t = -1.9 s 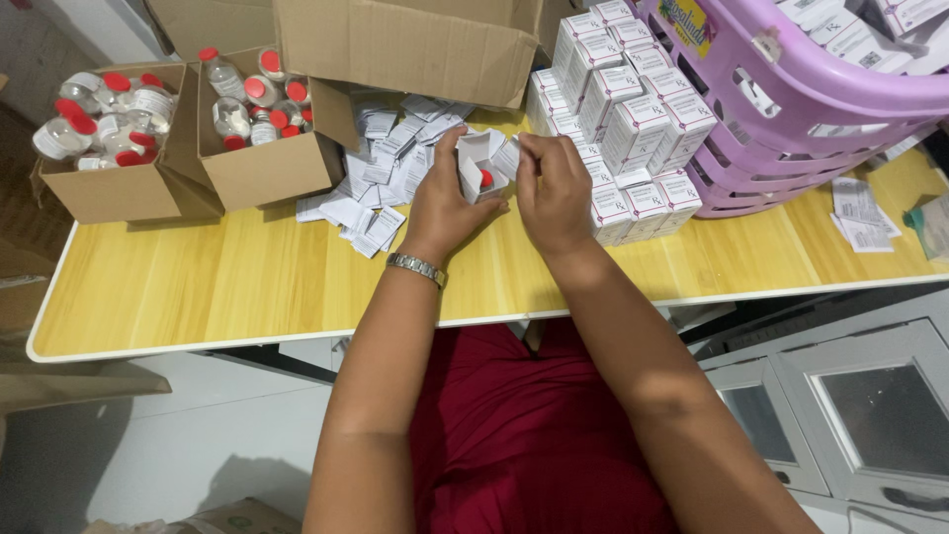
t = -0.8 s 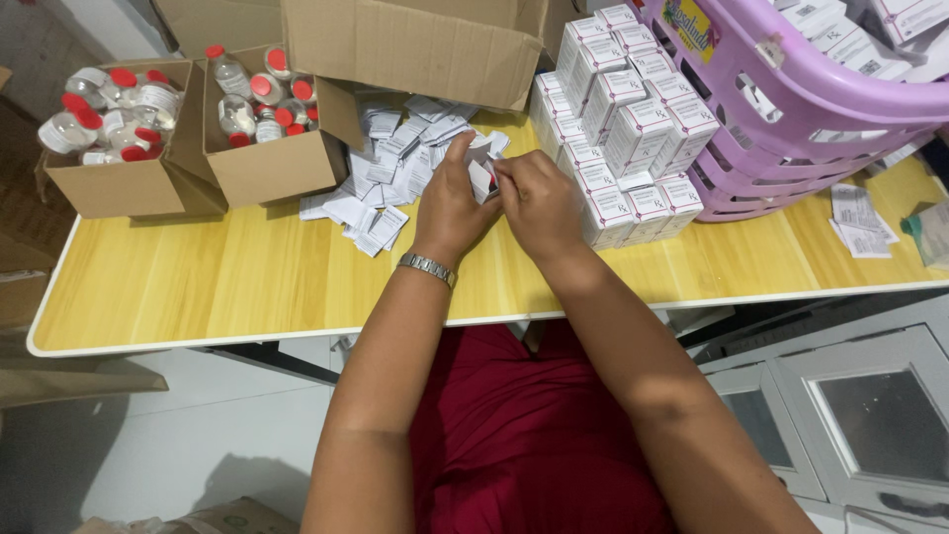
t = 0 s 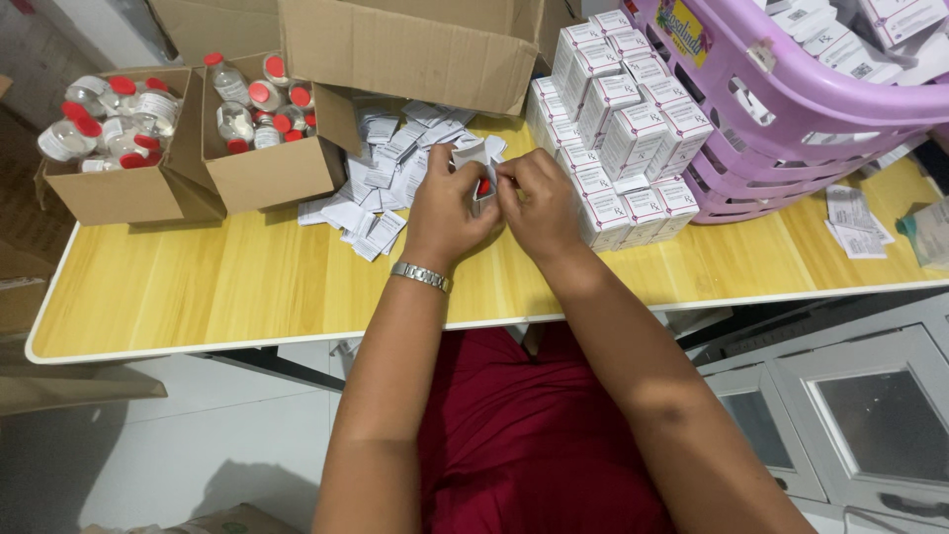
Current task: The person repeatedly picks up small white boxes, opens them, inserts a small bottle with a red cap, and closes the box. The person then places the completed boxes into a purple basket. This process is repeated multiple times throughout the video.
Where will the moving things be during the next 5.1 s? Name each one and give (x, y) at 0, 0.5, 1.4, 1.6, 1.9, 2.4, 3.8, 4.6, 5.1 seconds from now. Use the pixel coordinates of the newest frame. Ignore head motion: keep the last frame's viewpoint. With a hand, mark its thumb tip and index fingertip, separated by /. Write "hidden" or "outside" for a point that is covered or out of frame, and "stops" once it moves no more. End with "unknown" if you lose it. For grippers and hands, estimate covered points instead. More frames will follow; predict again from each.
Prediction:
small white medicine box: (480, 178) (487, 182) (481, 179) (489, 178) (480, 179) (483, 197) (483, 201) (633, 176) (672, 180)
left hand: (498, 201)/(483, 177) (506, 206)/(487, 180) (507, 197)/(463, 162) (503, 208)/(472, 175) (497, 209)/(472, 183) (488, 192)/(480, 151) (496, 214)/(488, 188) (644, 205)/(644, 165) (696, 193)/(718, 131)
right hand: (502, 177)/(502, 170) (502, 168)/(500, 136) (497, 186)/(505, 182) (525, 160)/(521, 144) (489, 172)/(494, 158) (493, 181)/(493, 169) (504, 189)/(491, 175) (670, 204)/(683, 200) (754, 193)/(765, 200)

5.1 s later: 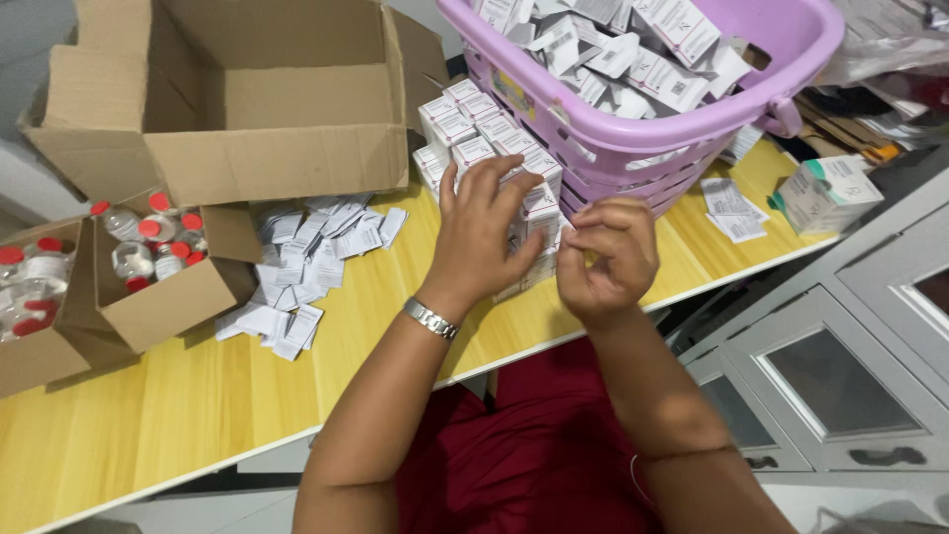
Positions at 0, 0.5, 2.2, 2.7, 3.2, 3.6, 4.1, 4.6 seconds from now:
small white medicine box: hidden hidden (412, 16) (309, 216) (308, 221) (315, 218) (306, 223) (304, 216)
left hand: (538, 235)/(534, 183) (609, 24)/outside (384, 86)/(323, 30) (342, 228)/(320, 206) (323, 242)/(325, 216) (340, 254)/(331, 215) (309, 232)/(321, 221) (312, 237)/(323, 216)
right hand: (570, 230)/(575, 236) outside (420, 42)/(413, 30) (341, 253)/(336, 221) (347, 253)/(330, 217) (349, 248)/(335, 213) (344, 254)/(331, 220) (341, 260)/(329, 252)

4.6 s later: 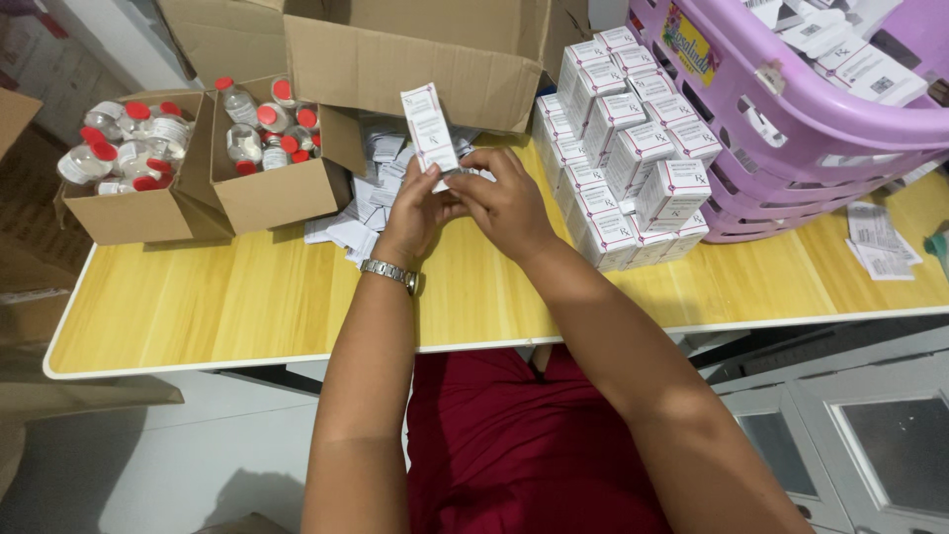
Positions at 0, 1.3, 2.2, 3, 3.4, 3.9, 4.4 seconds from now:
small white medicine box: (432, 139) (476, 194) (469, 179) (462, 193) (461, 202) (457, 208) (457, 209)
small red-capped bottle: (271, 116) (271, 116) (271, 116) (271, 116) (271, 116) (330, 131) (386, 146)
left hand: (431, 164)/(442, 145) (478, 225)/(463, 195) (494, 217)/(451, 184) (438, 173)/(446, 194) (414, 162)/(398, 149) (265, 122)/(267, 115) (362, 123)/(374, 111)
right hand: (459, 194)/(451, 183) (479, 183)/(480, 172) (487, 179)/(488, 167) (485, 194)/(460, 166) (457, 214)/(447, 178) (451, 218)/(438, 188) (452, 217)/(445, 187)

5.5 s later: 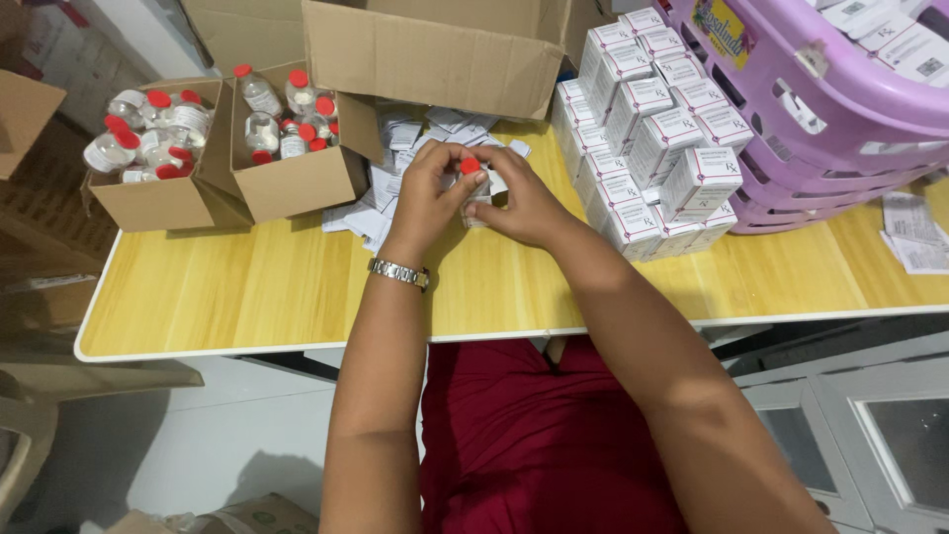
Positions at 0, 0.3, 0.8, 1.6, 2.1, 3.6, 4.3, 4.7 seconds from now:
small white medicine box: (476, 205) (481, 214) (483, 216) (476, 221) (476, 218) (472, 226) (473, 224) (468, 209)
small red-capped bottle: (473, 178) (467, 174) (473, 184) (471, 196) (468, 191) (464, 194) (465, 204) (473, 186)
folded paper leaflet: (517, 148) (517, 148) (512, 148) (503, 147) (506, 168) (492, 157) (480, 200) hidden
left hand: (482, 175)/(470, 160) (470, 160)/(459, 151) (484, 180)/(468, 167) (485, 203)/(463, 182) (480, 197)/(466, 172) (475, 192)/(463, 172) (477, 214)/(464, 194) (472, 233)/(466, 174)
right hand: (476, 201)/(475, 151) (525, 154)/(519, 131) (511, 190)/(516, 165) (502, 153)/(510, 121) (490, 161)/(495, 145) (490, 174)/(488, 136) (485, 199)/(478, 191) (489, 214)/(485, 178)

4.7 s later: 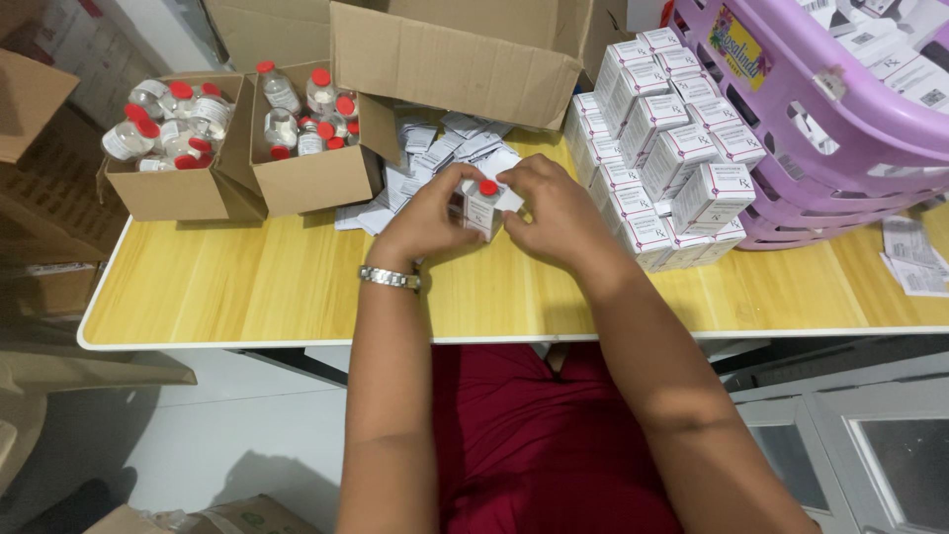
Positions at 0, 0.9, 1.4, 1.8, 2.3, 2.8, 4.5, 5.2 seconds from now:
small white medicine box: (482, 212) (507, 194) (505, 193) (512, 198) (504, 194) (508, 191) (560, 141) (560, 141)
small red-capped bottle: (488, 190) (507, 193) (505, 191) hidden hidden hidden hidden hidden
left hand: (484, 236)/(481, 178) (520, 219)/(502, 149) (517, 215)/(488, 178) (509, 206)/(501, 183) (502, 194)/(479, 170) (508, 199)/(498, 184) (874, 25)/outside (816, 93)/(799, 72)
right hand: (503, 218)/(500, 182) (518, 172)/(512, 154) (531, 170)/(517, 160) (527, 166)/(516, 162) (519, 178)/(507, 175) (509, 197)/(512, 192) (932, 41)/outside (892, 91)/(904, 44)

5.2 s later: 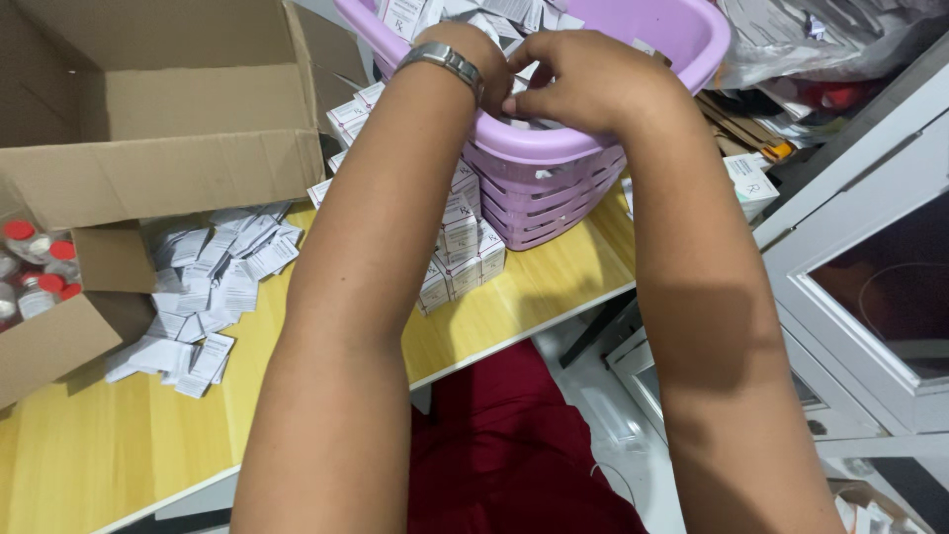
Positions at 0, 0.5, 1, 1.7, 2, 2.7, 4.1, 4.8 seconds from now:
small white medicine box: hidden (527, 61) (302, 114) (196, 248) (225, 255) (225, 264) (217, 258) (216, 258)
right hand: (517, 111)/(518, 69) (542, 30)/(546, 11) (261, 136)/(282, 68) (257, 276)/(240, 231) (244, 280)/(237, 235) (240, 288)/(217, 249) (242, 267)/(224, 256) (233, 274)/(220, 262)

